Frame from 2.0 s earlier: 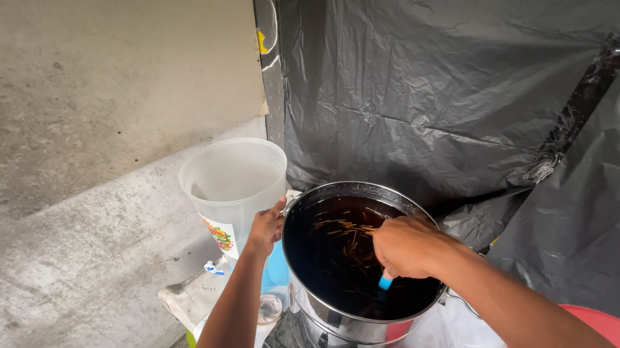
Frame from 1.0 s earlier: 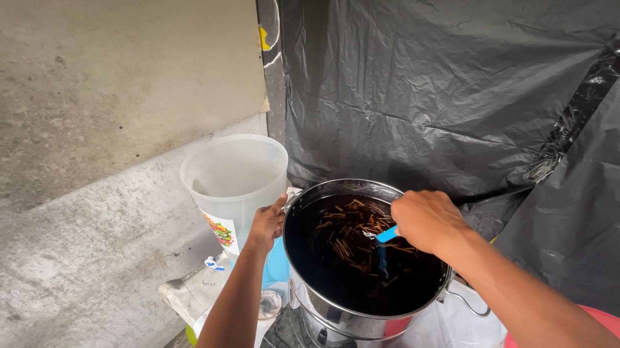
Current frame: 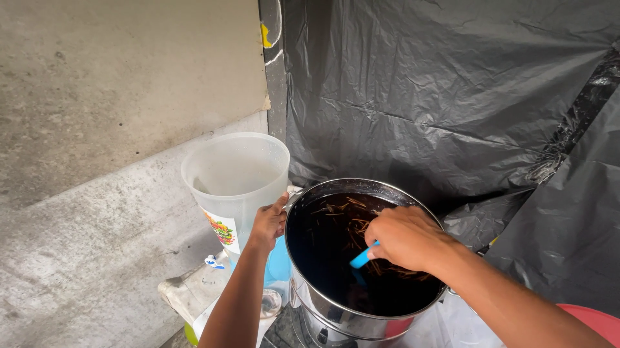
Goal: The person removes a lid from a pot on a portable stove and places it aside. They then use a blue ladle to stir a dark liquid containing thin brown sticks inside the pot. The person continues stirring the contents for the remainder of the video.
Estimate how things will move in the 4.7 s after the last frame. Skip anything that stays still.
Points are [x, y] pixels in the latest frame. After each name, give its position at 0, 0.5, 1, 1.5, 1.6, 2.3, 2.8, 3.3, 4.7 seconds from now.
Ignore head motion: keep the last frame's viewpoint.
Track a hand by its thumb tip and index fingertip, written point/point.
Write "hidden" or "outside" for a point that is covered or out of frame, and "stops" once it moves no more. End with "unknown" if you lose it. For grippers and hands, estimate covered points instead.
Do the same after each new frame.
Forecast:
blue ladle: [361, 258] [378, 234] [398, 263] [367, 267] [362, 261] [399, 249] [384, 282] [365, 245] [359, 247]
right hand: [372, 255]/[374, 253] [395, 226]/[402, 231] [398, 252]/[406, 250] [372, 268]/[383, 260] [372, 257]/[381, 252] [411, 237]/[418, 247] [392, 283]/[409, 268] [382, 244]/[394, 240] [370, 247]/[380, 243]

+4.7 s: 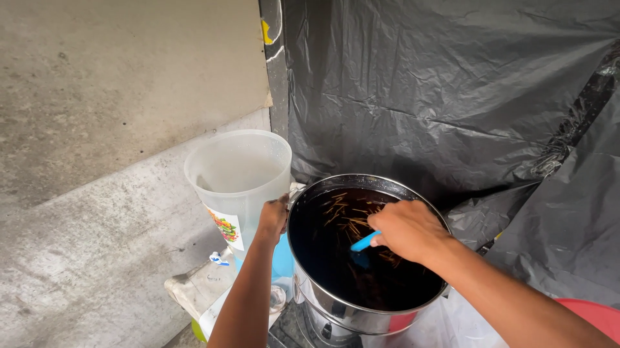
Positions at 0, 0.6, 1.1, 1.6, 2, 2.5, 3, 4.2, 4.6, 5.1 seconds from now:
blue ladle: [362, 243] [399, 245] [381, 277] [366, 233] [399, 235] [395, 277] [363, 244] [370, 280] [362, 235] [401, 245]
right hand: [373, 242]/[383, 238] [406, 228]/[411, 237] [387, 278]/[400, 268] [382, 233]/[396, 228] [411, 230]/[419, 232] [398, 283]/[408, 268] [373, 243]/[388, 243] [381, 287]/[394, 264] [378, 235]/[385, 231] [410, 236]/[418, 240]

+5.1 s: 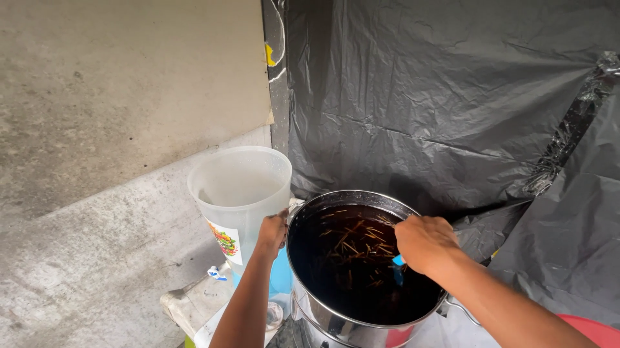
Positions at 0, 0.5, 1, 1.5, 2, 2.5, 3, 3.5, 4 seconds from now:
blue ladle: [398, 260] [382, 293] [365, 249] [397, 256] [389, 297] [362, 260] [397, 253] [399, 295] [363, 268]
right hand: [407, 251]/[414, 255] [386, 293]/[404, 282] [380, 243]/[397, 244] [406, 252]/[411, 249] [392, 298]/[403, 282] [371, 257]/[377, 249] [408, 250]/[418, 251] [401, 299]/[417, 283] [369, 271]/[378, 267]

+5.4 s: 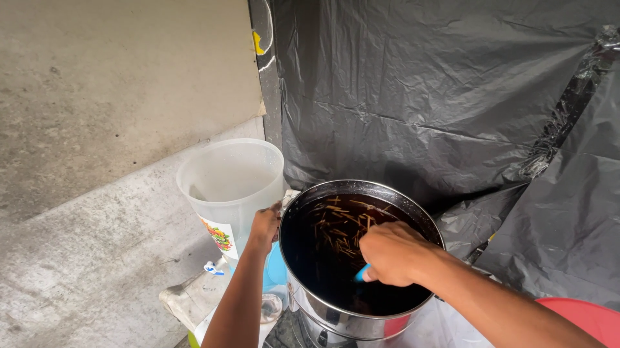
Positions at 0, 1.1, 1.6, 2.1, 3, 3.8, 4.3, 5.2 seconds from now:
blue ladle: [361, 275] [398, 276] [350, 268] [381, 234] [363, 278] [384, 239] [400, 280] [364, 238]
right hand: [364, 281]/[390, 264] [395, 264]/[406, 259] [355, 272]/[381, 265] [396, 230]/[410, 231] [366, 285]/[387, 266] [398, 234]/[404, 235] [399, 265]/[404, 264] [377, 237]/[378, 211]

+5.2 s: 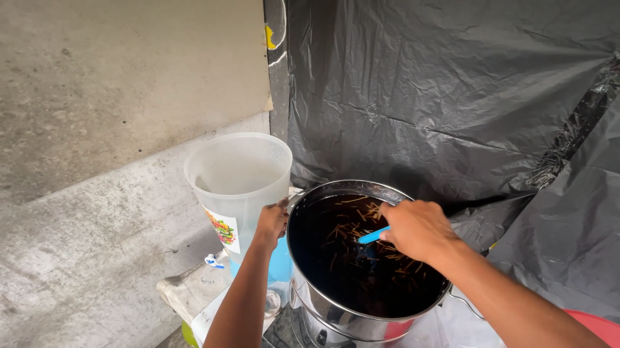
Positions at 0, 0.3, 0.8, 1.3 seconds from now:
blue ladle: [371, 237] [395, 239] [402, 282] [353, 260]
right hand: [384, 237]/[386, 211] [408, 237]/[414, 234] [404, 270]/[410, 264] [360, 265]/[365, 249]

